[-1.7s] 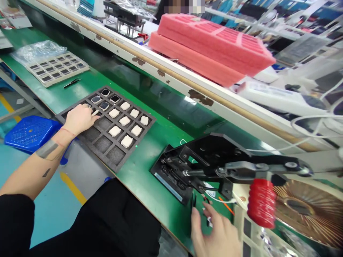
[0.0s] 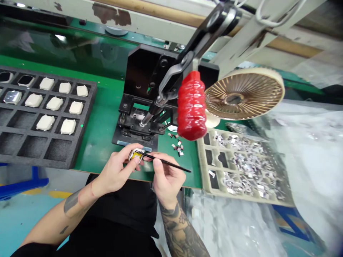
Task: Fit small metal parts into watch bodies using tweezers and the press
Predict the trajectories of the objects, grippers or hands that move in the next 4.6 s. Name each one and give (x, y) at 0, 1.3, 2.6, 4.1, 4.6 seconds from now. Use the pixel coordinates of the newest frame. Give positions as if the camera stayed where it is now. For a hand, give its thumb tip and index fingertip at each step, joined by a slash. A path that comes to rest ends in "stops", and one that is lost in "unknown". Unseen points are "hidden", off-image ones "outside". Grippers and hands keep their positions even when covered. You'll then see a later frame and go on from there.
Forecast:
metal tweezers: (166, 163) (198, 144) (162, 152) stops
square watch body: (137, 155) (130, 153) (142, 164) (131, 158) (131, 156)
left hand: (140, 159)/(143, 148) (130, 150)/(129, 138) (144, 167)/(145, 163) (138, 163)/(132, 155) unknown
right hand: (155, 160)/(153, 155) (192, 140)/(185, 135) (202, 176)/(197, 174) (145, 191)/(145, 190) (193, 214)/(196, 210)

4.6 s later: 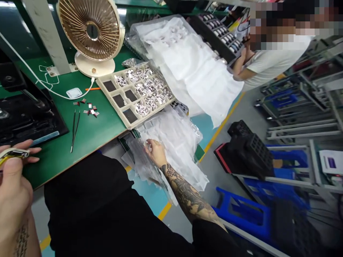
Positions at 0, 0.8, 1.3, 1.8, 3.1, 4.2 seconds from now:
square watch body: (12, 158) (15, 152) (8, 154) (24, 159) (26, 152) (12, 150)
cream watch back cover: hidden (47, 143) (12, 172) (41, 141) (24, 150) (11, 148)
right hand: (146, 146)/(147, 142) (64, 152)/(44, 145) (37, 170)/outside (49, 147)/(34, 138) (41, 151)/(20, 141) unknown

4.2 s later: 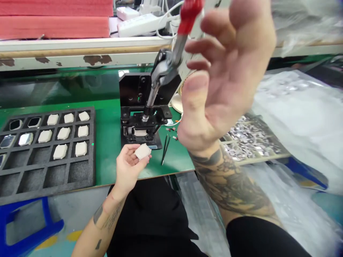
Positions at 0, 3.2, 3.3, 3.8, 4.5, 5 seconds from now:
metal tweezers: (165, 149) (188, 153) (196, 151) (173, 154) (175, 149) (173, 150)
red-handled press lever: (191, 11) (175, 106) stops
square watch body: (26, 138) (118, 158) (139, 153) (146, 152) (142, 150) (142, 151)
left hand: (151, 158)/(140, 150) (118, 166)/(112, 149) (139, 160)/(135, 146) (149, 158)/(147, 146) (145, 153)/(142, 145) (146, 154)/(142, 145)
right hand: (197, 78)/(191, 39) (189, 155)/(187, 150) (191, 151)/(195, 148) (164, 155)/(166, 152) (171, 150)/(173, 148) (167, 151)/(169, 148)

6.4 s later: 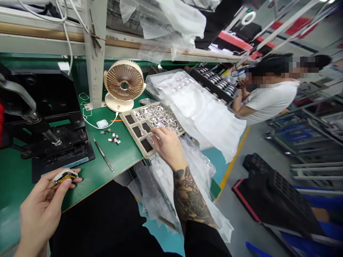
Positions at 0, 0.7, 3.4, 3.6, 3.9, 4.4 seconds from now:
square watch body: (65, 176) (66, 176) hidden (58, 175) (64, 172) (60, 173)
cream watch back cover: hidden hidden hidden (161, 169) (130, 171) (59, 173)
right hand: (152, 136)/(147, 132) (155, 133)/(152, 133) (160, 176)/(160, 171) (165, 171)/(161, 167) (136, 172)/(130, 169) (68, 174)/(45, 175)

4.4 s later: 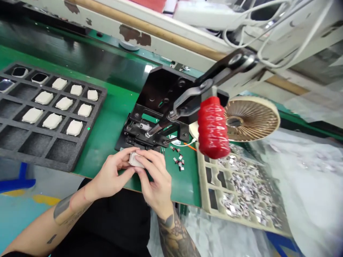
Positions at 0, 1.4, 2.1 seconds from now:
red-handled press lever: (213, 128) outside outside
square watch body: (135, 159) (129, 159) (127, 153)
cream watch back cover: (136, 160) (129, 158) (127, 153)
left hand: (137, 168)/(141, 150) (137, 167)/(129, 154) (125, 157)/(131, 145)

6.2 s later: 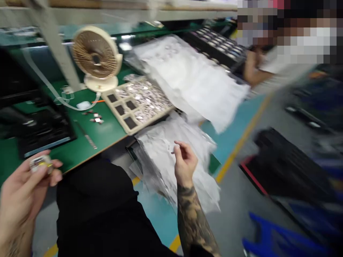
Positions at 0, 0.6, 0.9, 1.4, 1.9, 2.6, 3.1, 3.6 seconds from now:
metal tweezers: (86, 135) (86, 135) (86, 135) (86, 135) (84, 125) (75, 143) (76, 138) (87, 125)
square watch body: (41, 165) (24, 153) (35, 152) (34, 153) (33, 151) (44, 150) (35, 151) (35, 152)
cream watch back cover: (173, 148) (78, 146) (66, 149) (65, 154) (63, 158) stops
left hand: (52, 163)/(50, 151) (31, 155)/(25, 141) (41, 155)/(36, 141) (37, 156)/(39, 142) (33, 147)/(37, 146) (45, 151)/(48, 143) (36, 151)/(39, 141) (35, 151)/(39, 143)
right hand: (175, 145)/(173, 141) (83, 144)/(68, 147) (63, 152)/(43, 148) (52, 155)/(34, 156) (82, 132)/(76, 129) (58, 148)/(43, 145) (56, 142)/(49, 140) (71, 120)/(79, 127)

